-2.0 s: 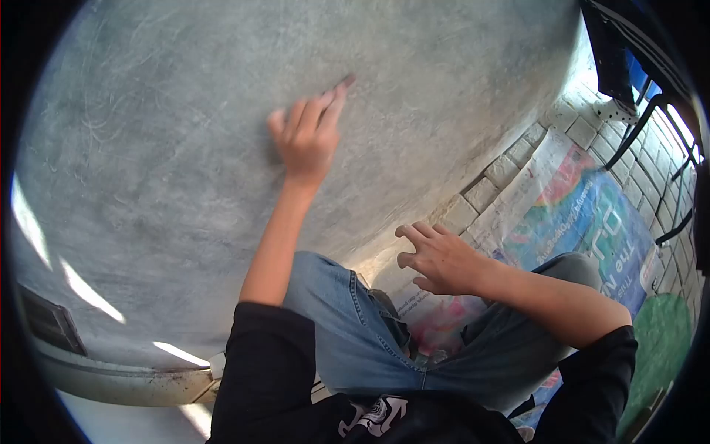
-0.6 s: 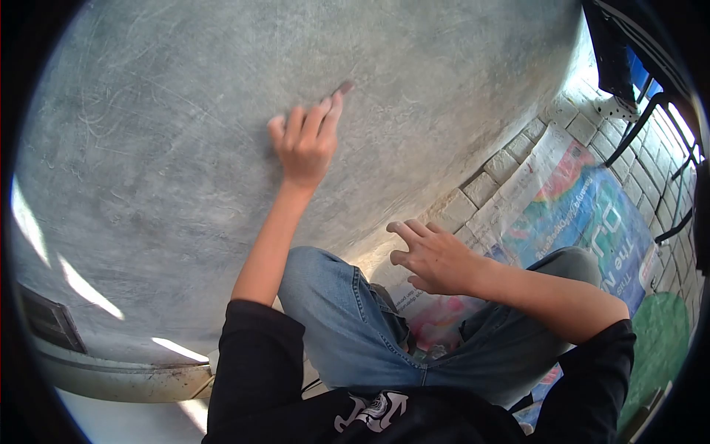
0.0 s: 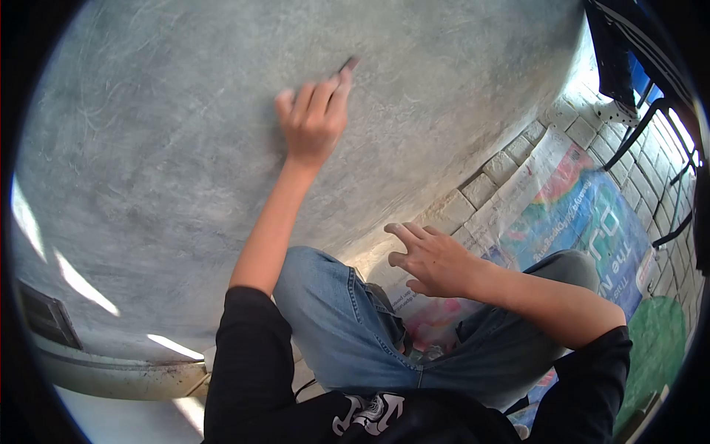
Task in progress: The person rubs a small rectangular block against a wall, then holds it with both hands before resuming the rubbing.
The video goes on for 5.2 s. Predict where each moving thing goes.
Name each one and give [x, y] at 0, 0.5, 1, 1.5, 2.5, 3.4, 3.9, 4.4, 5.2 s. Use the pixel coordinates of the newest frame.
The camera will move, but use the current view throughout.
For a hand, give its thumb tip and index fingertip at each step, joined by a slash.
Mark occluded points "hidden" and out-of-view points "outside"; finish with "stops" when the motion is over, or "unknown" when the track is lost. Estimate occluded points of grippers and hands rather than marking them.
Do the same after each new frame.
small brown rectangular sanding block: [334, 80] [328, 90] [318, 122] [374, 120] [408, 105] [340, 110] [324, 124] [323, 131] [312, 127]
left hand: [336, 86]/[345, 78] [330, 96]/[338, 89] [315, 133]/[324, 124] [382, 125]/[376, 103] [393, 152]/[401, 152] [373, 244]/[382, 241] [358, 254]/[362, 258] [356, 274]/[359, 277] [342, 315]/[353, 318]
right hand: [414, 279]/[399, 260] [412, 279]/[395, 255] [416, 278]/[402, 253] [409, 250]/[402, 234] [393, 104]/[401, 92] [336, 99]/[353, 114] [326, 98]/[339, 117] [326, 112]/[337, 130] [310, 127]/[321, 137]

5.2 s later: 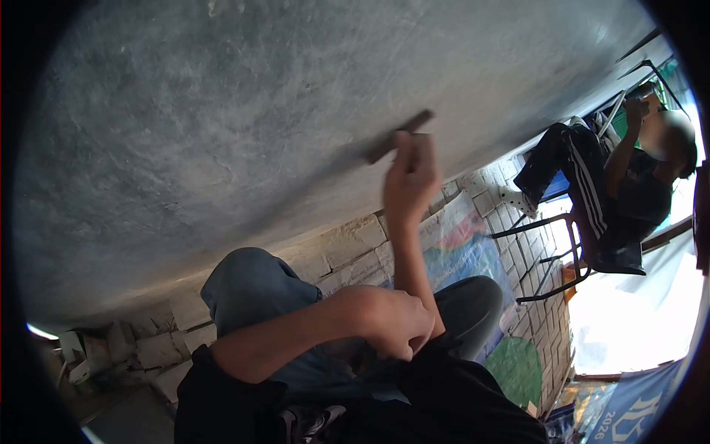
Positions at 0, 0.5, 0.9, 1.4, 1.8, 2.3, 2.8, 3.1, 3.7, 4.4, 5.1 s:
small brown rectangular sanding block: [399, 137] [406, 168] [364, 158] [348, 156] [432, 125] [401, 172] [394, 187] [446, 98] [420, 156] [460, 112] [426, 125]
left hand: [406, 353]/[399, 353] [411, 392]/[407, 386] [417, 389]/[415, 381] [416, 380]/[413, 372] [411, 372]/[408, 359] [419, 351]/[413, 340] [422, 345]/[414, 334] [416, 341]/[407, 330] [395, 307]/[386, 299] [395, 293]/[391, 286] [396, 300]/[391, 292]
right hand: [402, 136]/[400, 152] [408, 164]/[400, 175] [366, 155]/[359, 167] [353, 154]/[349, 168] [445, 119]/[425, 136] [406, 172]/[393, 184] [398, 179]/[388, 187] [460, 92]/[444, 113] [427, 156]/[414, 167] [467, 108]/[457, 115] [437, 118]/[424, 135]

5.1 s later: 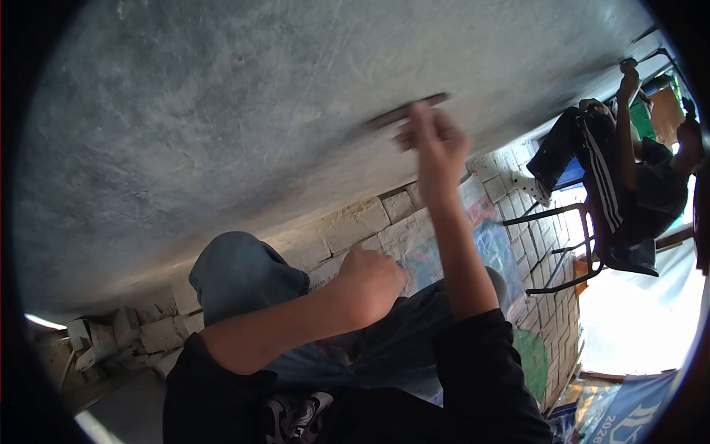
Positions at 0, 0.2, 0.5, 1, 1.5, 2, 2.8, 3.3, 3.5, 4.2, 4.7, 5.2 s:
small brown rectangular sanding block: [408, 110] [377, 124] [387, 119] [460, 88] [373, 122] [436, 94] [400, 102] [440, 93] [394, 109] [442, 90] [380, 116] [444, 87]
left hand: [378, 297]/[373, 289] [380, 297]/[373, 289] [383, 292]/[376, 288] [386, 290]/[379, 281] [381, 287]/[374, 278] [382, 297]/[376, 291] [374, 291]/[369, 288] [378, 297]/[373, 293] [374, 291]/[372, 286] [366, 275]/[364, 270] [374, 282]/[369, 280] [370, 289]/[369, 279]
right hand: [420, 102]/[407, 122] [395, 112]/[386, 135] [393, 116]/[386, 133] [466, 81]/[452, 92] [393, 110]/[387, 127] [445, 89]/[430, 106] [402, 101]/[397, 120] [450, 89]/[434, 109] [408, 102]/[399, 126] [448, 85]/[436, 108] [398, 106]/[389, 129] [453, 81]/[437, 105]

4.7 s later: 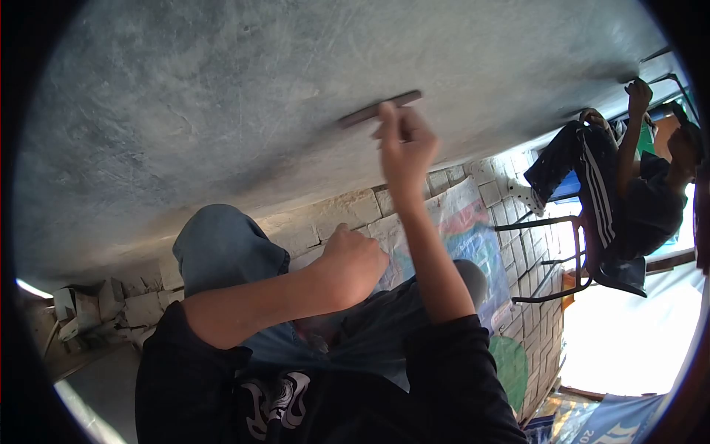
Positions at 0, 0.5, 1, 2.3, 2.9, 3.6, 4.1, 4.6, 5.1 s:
small brown rectangular sanding block: [380, 108] [446, 86] [376, 101] [373, 109] [411, 93] [423, 92] [398, 94] [466, 96] [389, 103]
left hand: [360, 271]/[355, 269] [356, 278]/[355, 268] [359, 294]/[356, 278] [360, 292]/[359, 270] [363, 302]/[361, 278] [360, 300]/[356, 279] [360, 298]/[356, 276] [361, 298]/[355, 277] [366, 293]/[360, 271]
right hand: [399, 99]/[389, 121] [455, 81]/[438, 103] [384, 93]/[378, 117] [400, 101]/[389, 112] [413, 93]/[406, 108] [432, 91]/[415, 110] [409, 91]/[394, 109] [459, 90]/[441, 103] [414, 95]/[404, 108]

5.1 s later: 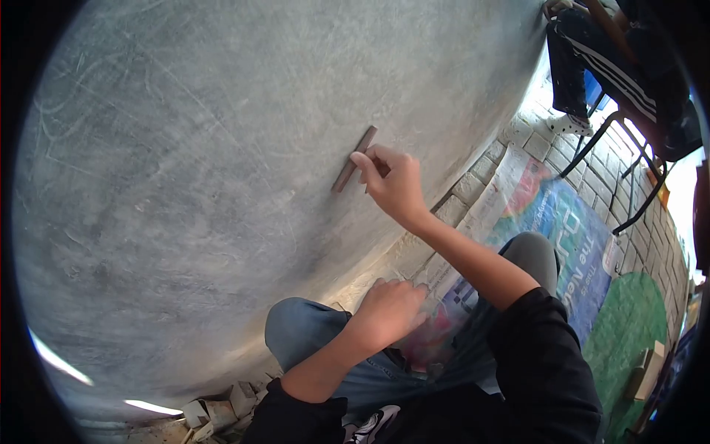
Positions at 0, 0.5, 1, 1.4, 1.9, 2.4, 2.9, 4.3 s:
small brown rectangular sanding block: [355, 159] [392, 106] [391, 115] [373, 139] [335, 168] [399, 103] [396, 108] [389, 123]
left hand: [425, 317]/[414, 301] [404, 295]/[392, 287] [399, 385]/[401, 380] [408, 423]/[424, 407] [416, 423]/[430, 404] [430, 390]/[433, 368] [430, 388]/[429, 369] [436, 376]/[435, 357]
right hand: [366, 140]/[371, 152] [383, 107]/[387, 122] [392, 108]/[396, 126] [387, 120]/[387, 143] [336, 157]/[343, 178] [399, 96]/[395, 117] [402, 97]/[400, 118] [397, 107]/[401, 123]

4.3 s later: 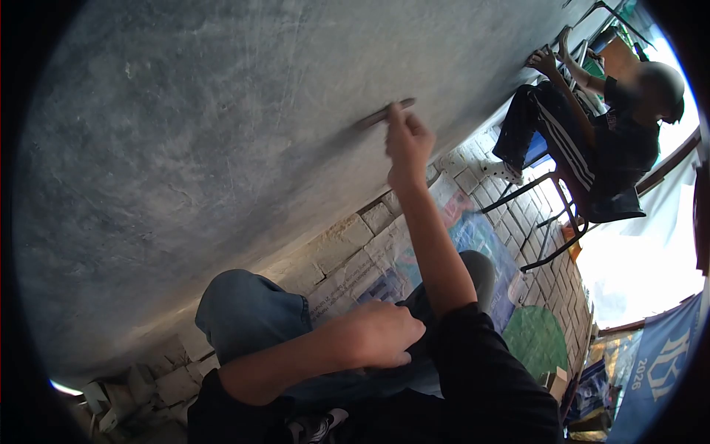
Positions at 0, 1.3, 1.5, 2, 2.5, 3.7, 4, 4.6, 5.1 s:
small brown rectangular sanding block: [386, 113] [366, 125] [404, 108] [363, 136] [410, 115] [386, 116] [423, 107] [353, 136] [423, 109]
left hand: [404, 358]/[398, 340] [397, 353]/[389, 334] [395, 361]/[389, 342] [393, 358]/[386, 341] [393, 366]/[389, 348] [404, 362]/[404, 338] [408, 365]/[408, 340] [398, 365]/[396, 345] [380, 363]/[387, 350]
right hand: [400, 102]/[395, 117] [372, 118]/[366, 140] [416, 108]/[402, 125] [368, 131]/[363, 148] [417, 109]/[404, 125] [393, 113]/[384, 132] [423, 107]/[411, 120] [362, 127]/[352, 144] [429, 104]/[417, 114]

